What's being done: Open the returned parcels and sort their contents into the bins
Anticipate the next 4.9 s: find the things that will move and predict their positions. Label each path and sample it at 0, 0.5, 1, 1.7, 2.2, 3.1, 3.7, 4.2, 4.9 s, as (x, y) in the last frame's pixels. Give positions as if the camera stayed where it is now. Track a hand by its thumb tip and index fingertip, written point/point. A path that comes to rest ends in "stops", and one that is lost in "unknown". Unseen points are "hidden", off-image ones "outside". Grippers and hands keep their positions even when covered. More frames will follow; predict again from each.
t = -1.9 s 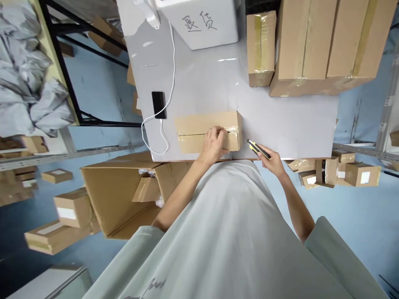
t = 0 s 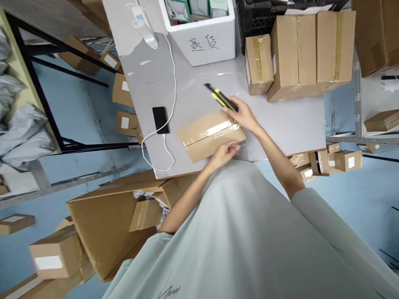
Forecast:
small taped cardboard box: (211, 135) (215, 132) (216, 132) (216, 136) (216, 138) (215, 140) (216, 141) (217, 147) (220, 146)
black and yellow utility knife: (222, 99) (257, 129) (255, 127) (255, 128) (258, 140) (260, 147) (259, 149) (262, 141) (263, 139)
left hand: (241, 147)/(240, 144) (236, 126)/(224, 109) (237, 128)/(226, 114) unknown
right hand: (220, 108)/(224, 105) (250, 133)/(250, 134) (250, 130)/(245, 130) (248, 132)/(243, 129) (254, 146)/(250, 144) (256, 150)/(254, 147) (256, 153)/(253, 149) (259, 143)/(260, 143) (251, 138)/(255, 130)

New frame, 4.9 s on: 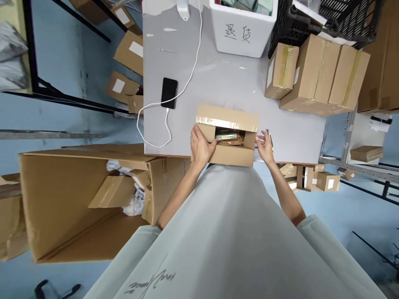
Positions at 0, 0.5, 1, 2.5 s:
small taped cardboard box: (226, 136) (233, 128) stops
green and cream wrapped packet: (227, 137) (227, 137) (227, 137) (239, 130)
left hand: (218, 138)/(196, 123) (205, 122)/(197, 113) (208, 127)/(215, 123) (234, 135)/(236, 129)
right hand: (258, 137)/(262, 131) (253, 131)/(267, 121) unknown

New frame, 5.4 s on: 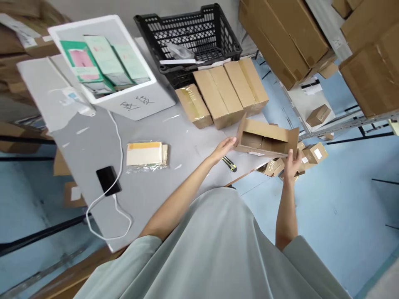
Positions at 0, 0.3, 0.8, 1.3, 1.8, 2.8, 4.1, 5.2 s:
yellow paper packet: (145, 154) (145, 154) (135, 155) (146, 159) (174, 174) (166, 187) (150, 201) (134, 204)
clear plastic bag: (145, 159) (145, 159) (138, 159) (143, 161) (173, 175) (161, 190) (158, 194) (142, 199)
left hand: (237, 138)/(237, 139) (192, 161)/(196, 162) (145, 175)/(147, 175) (148, 171)/(153, 171) (167, 187)/(167, 190) (143, 203)/(156, 197) (126, 205)/(146, 196) (126, 228)/(132, 201)
right hand: (293, 150)/(294, 147) (239, 150)/(240, 143) (151, 152)/(155, 142) (170, 160)/(172, 156) (189, 179)/(194, 180) (183, 188)/(190, 180) (175, 175)/(182, 181) (171, 183)/(186, 178)

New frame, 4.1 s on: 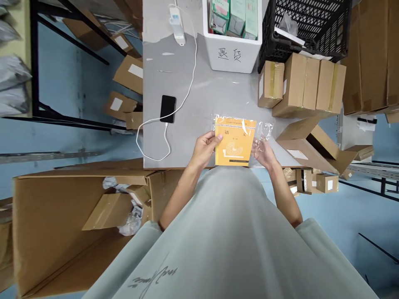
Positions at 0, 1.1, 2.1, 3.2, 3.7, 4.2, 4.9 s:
yellow paper packet: (234, 142) (234, 137) (234, 139) (235, 146) (238, 146) (234, 146) (222, 155)
clear plastic bag: (241, 140) (239, 137) (236, 139) (236, 146) (240, 145) (238, 146) (229, 155)
left hand: (224, 135)/(223, 137) (224, 151)/(224, 134) unknown
right hand: (260, 133)/(250, 142) (263, 137)/(263, 140) (235, 147)/(239, 134) (246, 137)/(245, 141) (255, 140)/(247, 136) (258, 128)/(258, 133) (273, 122)/(270, 128)

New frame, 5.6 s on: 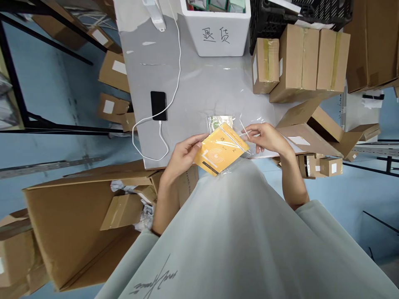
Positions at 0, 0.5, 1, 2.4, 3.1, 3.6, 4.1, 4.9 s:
yellow paper packet: (221, 149) (238, 131) (251, 139) (250, 133) stops
clear plastic bag: (225, 149) (212, 154) (199, 129) (293, 142) (308, 132) (317, 124) hidden hidden
green and cream wrapped packet: (221, 123) (221, 123) (221, 123) (221, 123) (221, 123) (238, 125) (220, 128) (217, 127)
left hand: (205, 143)/(208, 136) (193, 142)/(196, 136) (183, 142)/(178, 134) (280, 120)/(281, 127) (313, 129)/(306, 126) (238, 128)/(237, 125) (218, 139)/(214, 141) (213, 142)/(214, 137)
right hand: (241, 137)/(240, 138) (254, 130)/(258, 131) (260, 129)/(257, 129) (319, 137)/(309, 141) (310, 141)/(310, 142) (300, 128)/(294, 126) (226, 138)/(231, 137) (231, 146)/(242, 142)

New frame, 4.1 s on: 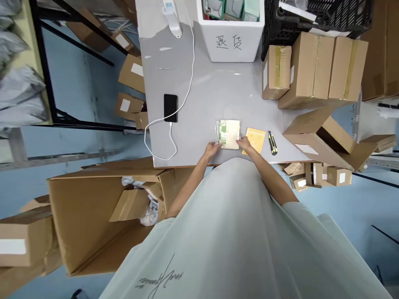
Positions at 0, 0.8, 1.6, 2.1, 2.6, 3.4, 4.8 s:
green and cream wrapped packet: (228, 134) (233, 136) (239, 136) (247, 140) (247, 148) (238, 144) (227, 158)
left hand: (225, 142)/(221, 144) (221, 148)/(221, 142) (234, 149)/(227, 143) (236, 158)/(232, 148) (240, 159)/(244, 150) (216, 147)/(215, 141) (225, 147)/(221, 137)
right hand: (233, 142)/(238, 141) (238, 153)/(249, 148) (247, 140)/(246, 133) (255, 144)/(254, 134) unknown

